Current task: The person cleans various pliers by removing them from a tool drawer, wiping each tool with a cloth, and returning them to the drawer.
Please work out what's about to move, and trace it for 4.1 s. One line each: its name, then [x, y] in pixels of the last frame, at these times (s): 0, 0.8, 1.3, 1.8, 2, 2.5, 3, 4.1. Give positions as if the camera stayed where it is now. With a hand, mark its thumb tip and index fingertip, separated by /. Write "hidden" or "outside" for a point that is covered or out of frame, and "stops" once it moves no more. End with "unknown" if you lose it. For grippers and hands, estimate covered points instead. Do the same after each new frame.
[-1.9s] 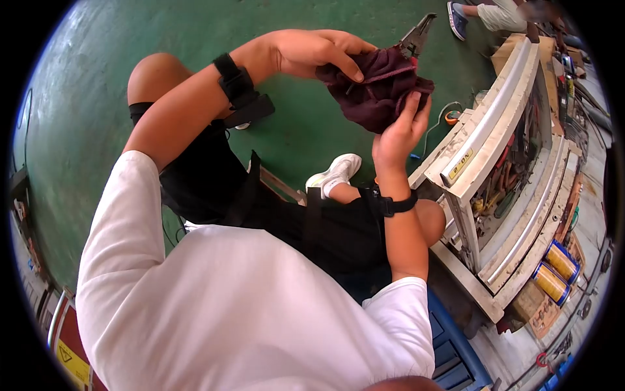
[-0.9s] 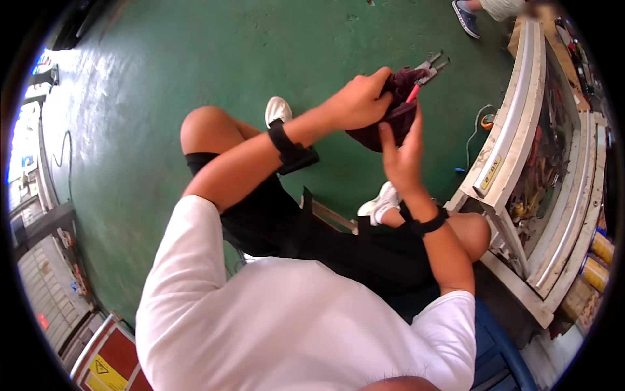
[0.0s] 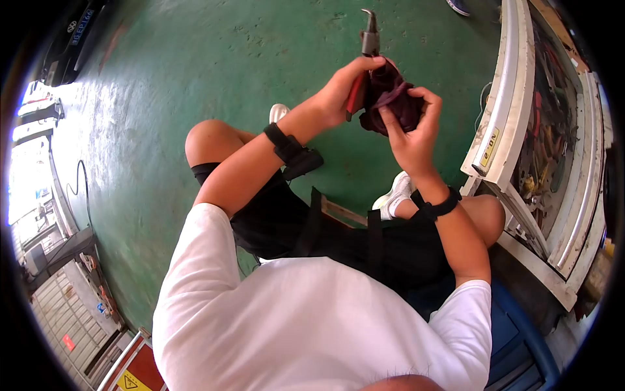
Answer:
maroon cloth: [392, 101] [384, 105] [380, 119] [379, 143] [376, 134] [384, 125] [389, 115] [394, 124]
red-handled bent-tip snap ring pliers: [368, 57] [367, 57] [353, 51] [329, 27] [319, 24] [389, 74] [384, 70] [373, 34]
left hand: [378, 57]/[395, 74] [371, 85]/[390, 56] [354, 71]/[374, 47] [334, 46]/[347, 16] [329, 22]/[337, 15] [397, 77]/[391, 79] [392, 78]/[386, 83] [372, 35]/[389, 29]
right hand: [382, 109]/[406, 89] [389, 105]/[393, 85] [385, 115]/[386, 97] [381, 123]/[378, 119] [391, 121]/[381, 114] [383, 104]/[394, 92] [382, 108]/[400, 96] [403, 107]/[413, 99]

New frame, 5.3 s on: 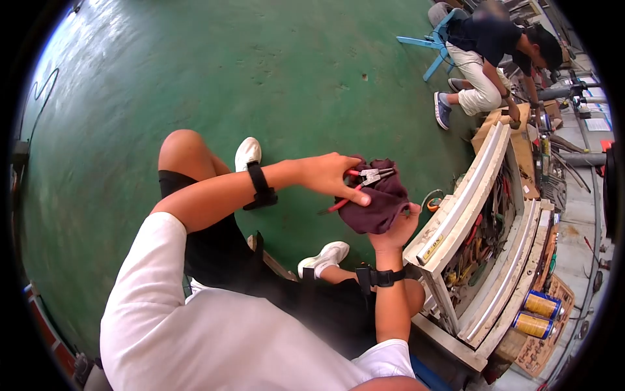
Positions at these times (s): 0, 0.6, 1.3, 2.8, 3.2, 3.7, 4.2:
maroon cloth: [376, 200] [362, 196] [358, 193] [365, 201] [375, 195] [361, 199] [364, 197]
red-handled bent-tip snap ring pliers: [361, 179] [352, 188] [358, 167] [374, 180] [367, 183] [351, 195] [346, 185]
left hand: [367, 202]/[354, 178] [336, 228]/[347, 189] [337, 164]/[367, 158] [345, 211]/[358, 178] [334, 212]/[350, 177] [328, 207]/[350, 178] [316, 186]/[344, 169]
right hand: [414, 203]/[389, 180] [355, 193]/[361, 191] [371, 184]/[368, 183] [367, 199]/[369, 188] [390, 186]/[385, 181] [369, 184]/[367, 180] [368, 185]/[371, 188]

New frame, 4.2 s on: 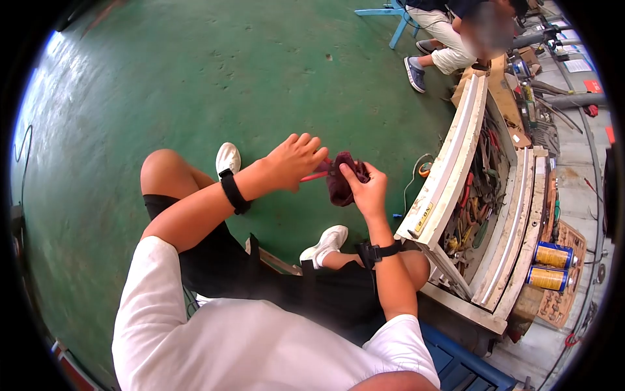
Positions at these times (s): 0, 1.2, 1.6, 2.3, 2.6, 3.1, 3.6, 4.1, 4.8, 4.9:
maroon cloth: [343, 179] [350, 181] [357, 176] [364, 184] [357, 178] [362, 171] [356, 177] [363, 162] [354, 161] [350, 165]
red-handled bent-tip snap ring pliers: [322, 170] [334, 169] [335, 167] [351, 163] [345, 156] [346, 163] [340, 162] [335, 147] [335, 139] [333, 142]
left hand: [293, 178]/[317, 155] [325, 184]/[316, 181] [333, 176]/[321, 180] [361, 165]/[349, 185] [356, 169]/[352, 176] [351, 190]/[349, 177] [348, 190]/[351, 173] [341, 175]/[339, 160] [318, 137]/[325, 129] [317, 139]/[324, 132]
right hand: [344, 166]/[349, 168] [359, 168]/[360, 159] [364, 163]/[371, 159] [391, 171]/[371, 156] [372, 165]/[367, 149] [374, 159]/[376, 164] [369, 158]/[375, 167] [373, 155]/[385, 165] [355, 165]/[365, 165] [353, 165]/[364, 164]

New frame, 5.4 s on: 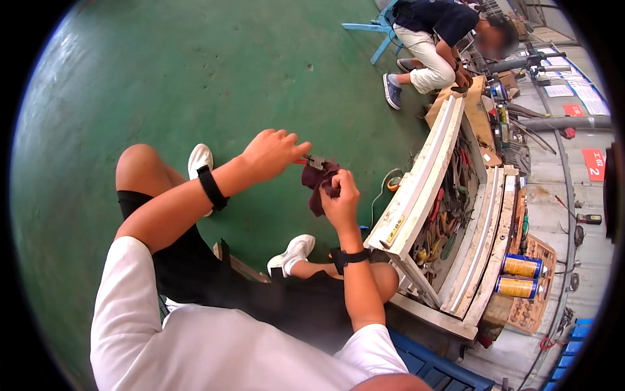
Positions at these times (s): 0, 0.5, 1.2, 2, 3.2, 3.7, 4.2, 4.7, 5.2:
maroon cloth: [319, 184] [315, 187] [342, 176] [321, 177] [305, 219] [344, 141] [337, 176] [337, 165] [335, 172]
red-handled bent-tip snap ring pliers: [307, 159] [305, 162] [301, 150] [313, 152] [311, 117] [330, 154] [319, 181] [319, 187] [302, 173]
left hand: [290, 157]/[297, 148] [281, 159]/[294, 149] [281, 148]/[291, 140] [294, 156]/[296, 147] [300, 126]/[298, 105] [335, 171]/[316, 174] [325, 195]/[305, 187] [333, 177]/[319, 198] [306, 180]/[303, 184]
right hand: [324, 184]/[335, 184] [320, 188]/[333, 185] [340, 178]/[356, 174] [344, 182]/[346, 164] [313, 218]/[328, 213] [384, 167]/[356, 148] [354, 177]/[352, 158] [356, 167]/[358, 156] [335, 171]/[356, 164]

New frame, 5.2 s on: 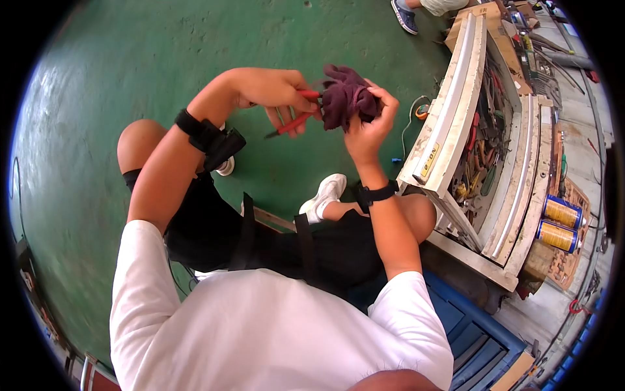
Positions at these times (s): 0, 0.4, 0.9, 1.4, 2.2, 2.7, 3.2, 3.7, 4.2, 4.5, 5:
maroon cloth: [347, 98] [297, 123] [316, 145] [397, 185] [434, 134] [389, 100] [455, 163] [317, 194] [340, 204] [445, 245] [469, 238]
red-handled bent-tip snap ring pliers: [309, 106] [275, 100] [285, 98] [351, 157] [324, 189] [305, 121] [280, 40] [340, 91] [395, 138] [553, 256] [496, 191]
left hand: [314, 113]/[313, 119] [256, 100]/[260, 100] [268, 95]/[283, 102] [341, 150]/[358, 156] [367, 166]/[396, 159] [314, 140]/[305, 128] [301, 67]/[295, 66] [369, 72]/[391, 99] [401, 113]/[417, 124] [415, 119]/[422, 128] [356, 165]/[356, 165]
right hand: [347, 97]/[371, 85] [310, 118]/[313, 106] [324, 150]/[325, 150] [422, 186]/[449, 184] [493, 134]/[513, 125] [444, 64]/[448, 60] [562, 227]/[558, 156] [331, 153]/[389, 110] [378, 164]/[383, 143] [512, 234]/[511, 214] [489, 198]/[496, 207]

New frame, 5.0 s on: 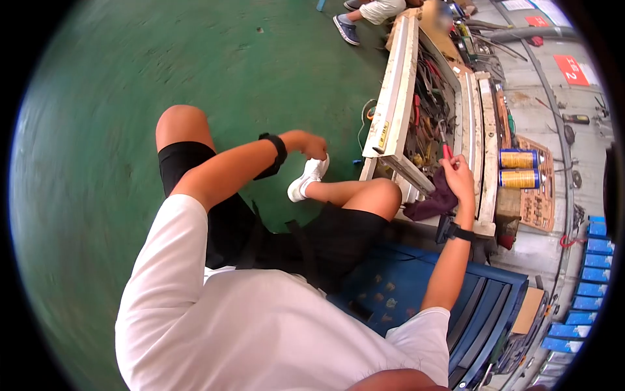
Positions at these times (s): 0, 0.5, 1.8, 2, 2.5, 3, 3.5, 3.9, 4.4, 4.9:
maroon cloth: [436, 198] [431, 201] [424, 159] [414, 148] [414, 154] [435, 158] [479, 158] [492, 196] [482, 227] [418, 167]
red-handled bent-tip snap ring pliers: [445, 147] [448, 153] hidden hidden hidden hidden hidden [456, 170] stops
pliers with thick red-and-black grips: [417, 109] [417, 109] [413, 111] [413, 104] [418, 104] [444, 106] [518, 121] [526, 171] [516, 213] [432, 124]
left hand: [323, 161]/[323, 162] [336, 187]/[341, 187] [356, 172]/[355, 175] [344, 173]/[343, 173] [340, 175]/[340, 174] [346, 173]/[342, 172] [339, 172]/[336, 173] [346, 171]/[341, 176] [346, 176]/[341, 182] [330, 87]/[329, 115]
right hand: [443, 159]/[453, 166] [440, 168]/[455, 169] [421, 114]/[429, 117] [414, 110]/[418, 109] [421, 112]/[423, 112] [446, 111]/[452, 117] [527, 124]/[526, 129] [540, 177]/[545, 176] [527, 219]/[532, 213] [434, 131]/[457, 112]

